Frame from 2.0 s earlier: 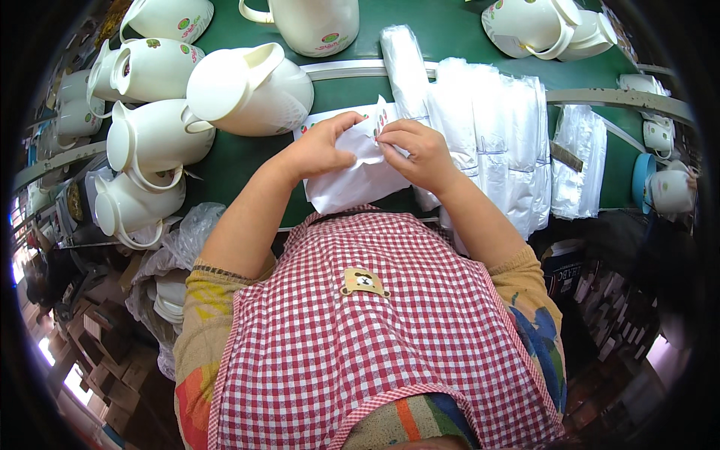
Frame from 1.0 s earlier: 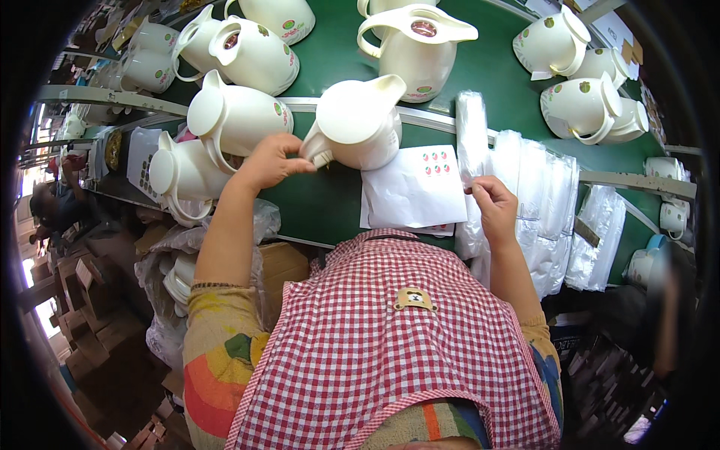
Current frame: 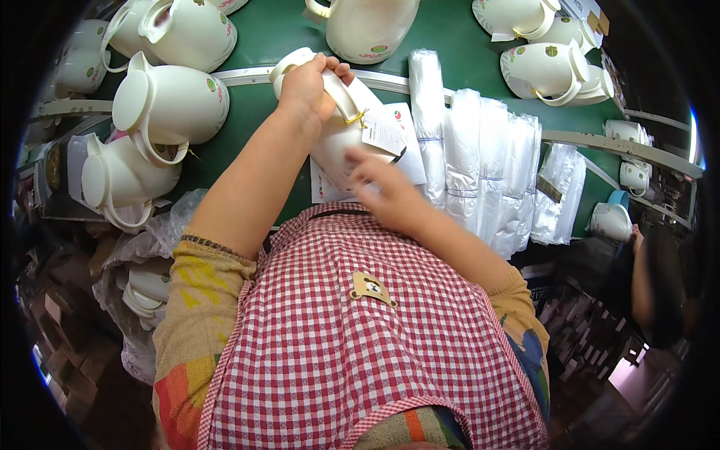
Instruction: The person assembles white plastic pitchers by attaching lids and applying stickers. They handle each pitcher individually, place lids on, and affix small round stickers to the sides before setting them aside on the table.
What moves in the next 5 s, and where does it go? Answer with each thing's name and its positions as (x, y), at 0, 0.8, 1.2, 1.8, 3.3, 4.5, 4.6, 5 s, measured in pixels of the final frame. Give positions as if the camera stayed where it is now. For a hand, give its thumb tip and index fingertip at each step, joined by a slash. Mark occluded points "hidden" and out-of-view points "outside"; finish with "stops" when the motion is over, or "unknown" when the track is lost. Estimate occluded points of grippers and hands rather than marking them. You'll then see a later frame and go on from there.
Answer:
white sticker sheet: (405, 146) (405, 146) (405, 146) (405, 146) (361, 156) (353, 160) (351, 157) (363, 102)
white plastic pitcher: (338, 126) (346, 125) (346, 124) (496, 52) (500, 36) stops
small round sticker: hidden hidden hidden hidden hidden (373, 125) (376, 117) (392, 113)
left hand: (319, 56)/(330, 60) (339, 50)/(340, 58) (342, 52)/(343, 58) (512, 148)/(509, 126) (362, 140)/(363, 133) (349, 140)/(353, 106) (347, 139)/(349, 106) (159, 160)/(156, 157)
right hand: (361, 185)/(359, 178) (388, 148)/(392, 146) (383, 155)/(382, 131) (534, 105)/(535, 98) (382, 143)/(385, 125) (383, 128)/(381, 126) (386, 125)/(384, 122) (401, 118)/(396, 118)

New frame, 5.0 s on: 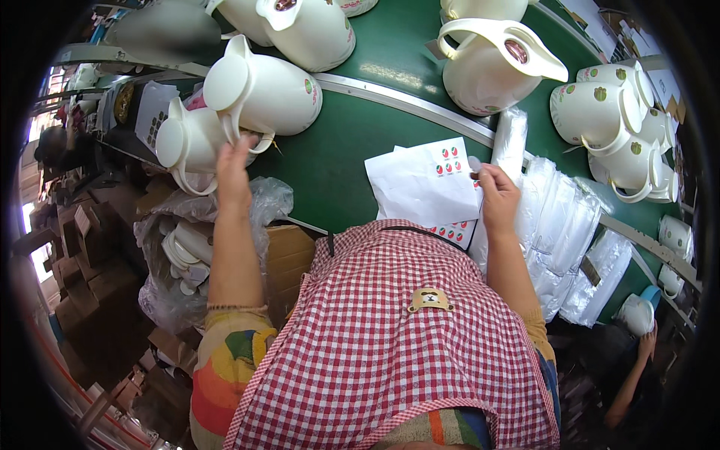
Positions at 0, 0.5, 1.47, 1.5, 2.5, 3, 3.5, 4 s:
white plastic pitcher: (264, 96) (389, 151) (411, 152) (411, 152) (475, 121) (628, 39) (586, 51) (594, 60)
white plastic pitcher: (193, 141) (193, 141) (193, 141) (193, 141) (193, 141) (193, 141) (193, 141) (267, 130)
small round sticker: (475, 164) (382, 268) (441, 167) (441, 168) hidden hidden hidden hidden
left hand: (243, 141)/(240, 135) (360, 91)/(366, 93) (415, 77)/(425, 86) (415, 77)/(425, 86) (480, 234)/(487, 220) (411, 190)/(415, 175) (204, 206)/(188, 206) (244, 171)/(250, 183)
right hand: (482, 172)/(477, 170) (401, 265)/(395, 265) (452, 182)/(453, 179) (451, 182)/(452, 179) (481, 211)/(492, 176) unknown

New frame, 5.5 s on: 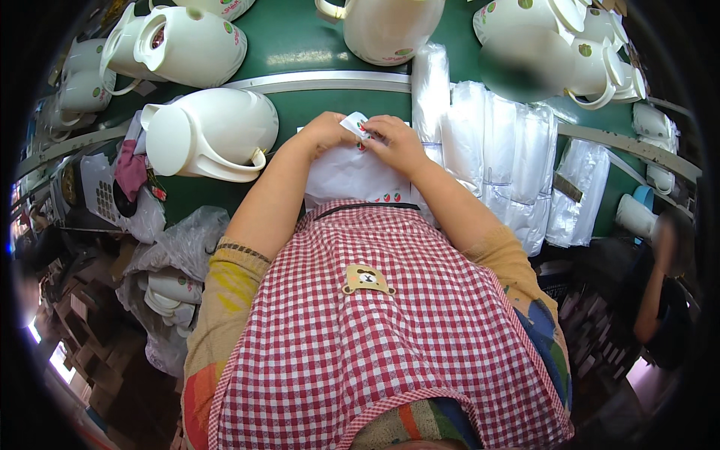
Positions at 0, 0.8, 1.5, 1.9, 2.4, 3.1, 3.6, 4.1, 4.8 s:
white plastic pitcher: (212, 132) (212, 132) (212, 132) (209, 124) (303, 141) (300, 142) (298, 141) (382, 127) (622, 79)
white plastic pitcher: (391, 27) (391, 27) (391, 27) (391, 27) (391, 27) (391, 27) (391, 27) (391, 27) (408, 9)
small round sticker: hidden (363, 131) (386, 107) (361, 116) (349, 125) (332, 140) hidden hidden hidden
left hand: (357, 141)/(360, 133) (355, 142)/(357, 131) (307, 188)/(306, 176) (239, 153)/(243, 140) (251, 105)/(259, 96) (263, 89)/(270, 83) (264, 85)/(275, 82) (399, 255)/(418, 228) (358, 9)/outside
right hand: (366, 143)/(367, 129) (370, 133)/(368, 130) (393, 118)/(388, 116) (371, 127)/(370, 123) (322, 228)/(319, 224) (352, 154)/(349, 149) (346, 161)/(337, 139) (426, 195)/(447, 75) (614, 153)/(627, 82)

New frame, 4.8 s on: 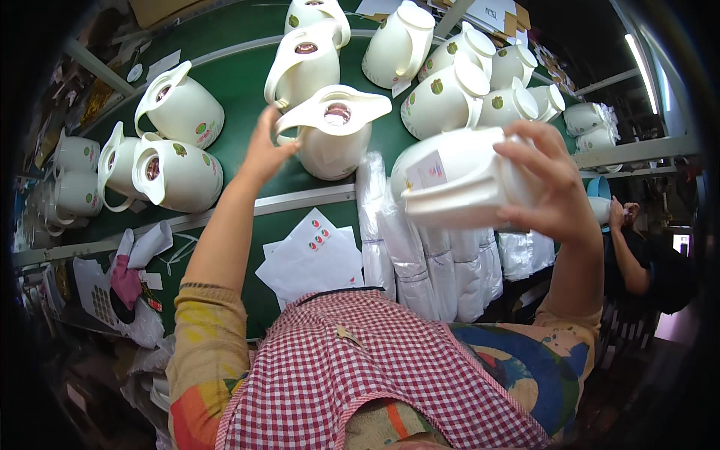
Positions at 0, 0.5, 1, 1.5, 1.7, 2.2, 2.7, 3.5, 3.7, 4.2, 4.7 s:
white plastic pitcher: (464, 180) (365, 104) (376, 87) stops
white plastic pitcher: (334, 133) (248, 192) (162, 278) (159, 272) (160, 270) (132, 284) (78, 115) (121, 131) stops
white plastic pitcher: (306, 67) (306, 67) (307, 79) (286, 107) (305, 112) (249, 123) (263, 118) stops
white plastic pitcher: (316, 17) (316, 17) (316, 17) (316, 17) (316, 17) (316, 17) (322, 27) (258, 41) stops
left hand: (297, 141)/(284, 120) (222, 232)/(210, 230) (160, 321)/(155, 321) (167, 309)/(172, 317) (169, 310)/(173, 315) (122, 329)/(116, 325) (61, 148)/(58, 152) (121, 254)/(114, 250) (173, 410)/(169, 409) (254, 405)/(238, 408) (260, 403)/(249, 393)
right hand: (502, 212)/(501, 148) (398, 104)/(375, 70) (334, 73)/(301, 32) (229, 93)/(224, 84) (273, 75)/(263, 78) (202, 132)/(194, 129) (336, 18)/(344, 13) (210, 142)/(201, 132) (202, 287)/(189, 286) (236, 391)/(227, 375) (248, 390)/(240, 374)

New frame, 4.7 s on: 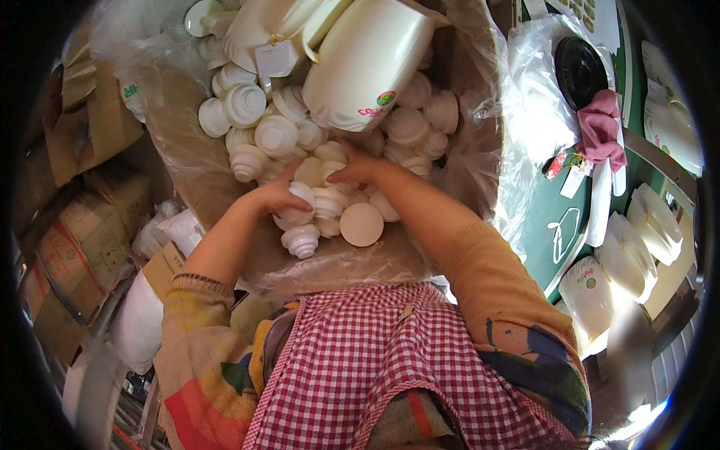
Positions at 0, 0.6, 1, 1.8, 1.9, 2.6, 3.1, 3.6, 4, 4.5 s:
white plastic pitcher: (573, 322) (573, 322) (573, 322) (573, 322) (573, 322) (573, 322) (573, 322) (573, 322) (568, 328) (563, 335)
white screw lid: hidden hidden (403, 236) (584, 375) (584, 367) (585, 366) (585, 366) (585, 366) (585, 366) (569, 372)
white screw lid: hidden hidden (394, 161) (570, 391) (573, 384) (561, 384) (565, 389) (568, 393) (611, 344) (600, 355)
white screw lid: (296, 202) (323, 196) (360, 284) (602, 355) (606, 346) (603, 352) stops
white screw lid: hidden hidden (372, 218) (604, 369) (604, 360) (623, 332) (621, 338) (618, 343) stops
left hand: (307, 211)/(302, 158) (315, 191)/(310, 162) (362, 307)/(358, 177) (596, 373)/(614, 344) (602, 366)/(610, 336) (614, 319)/(617, 332) (612, 350)/(615, 352) (567, 366)/(581, 366) (582, 337)/(596, 334) (561, 358)/(575, 347)
right hand: (325, 184)/(335, 142) (331, 173)/(340, 136) (390, 269)/(458, 163) (576, 386)/(585, 365) (578, 379)/(585, 356) (564, 383)/(569, 383) (485, 294)/(505, 279) (565, 395)/(576, 383) (599, 350)/(605, 353) (557, 364)/(578, 366)

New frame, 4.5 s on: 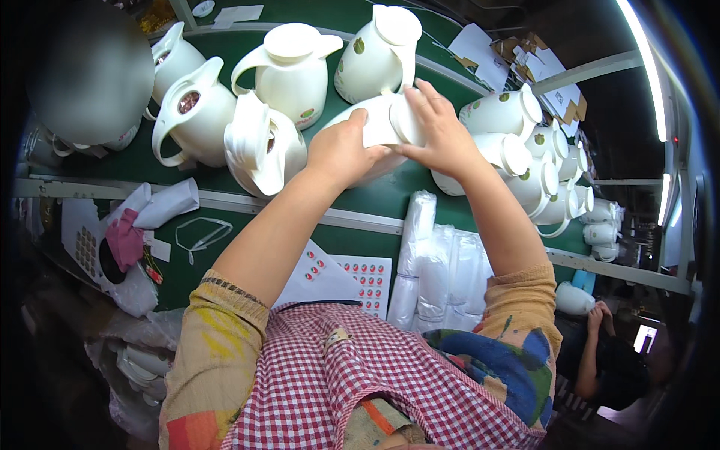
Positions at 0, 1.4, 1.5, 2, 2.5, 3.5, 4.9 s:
white plastic pitcher: (369, 137) (362, 158) (363, 158) (368, 160) (370, 160) (370, 172) (172, 251)
white plastic pitcher: (267, 150) (267, 150) (267, 150) (267, 150) (267, 150) (267, 150) (284, 150)
white screw lid: (405, 119) (370, 145) (375, 144) (378, 151) (379, 152) (397, 166) (162, 249)
white screw lid: (250, 129) (250, 129) (250, 129) (250, 129) (250, 129) (250, 129) (266, 144)
left hand: (378, 152)/(362, 121) (370, 178)/(355, 140) (369, 178)/(355, 141) (363, 185)/(350, 147) (365, 185)/(351, 148) (385, 199)/(372, 152) (268, 188)/(230, 147)
right hand: (397, 151)/(401, 92) (391, 171)/(398, 114) (392, 168)/(404, 115) (387, 143)/(399, 102) (419, 151)/(426, 128) (396, 180)/(387, 144) (296, 165)/(249, 128)

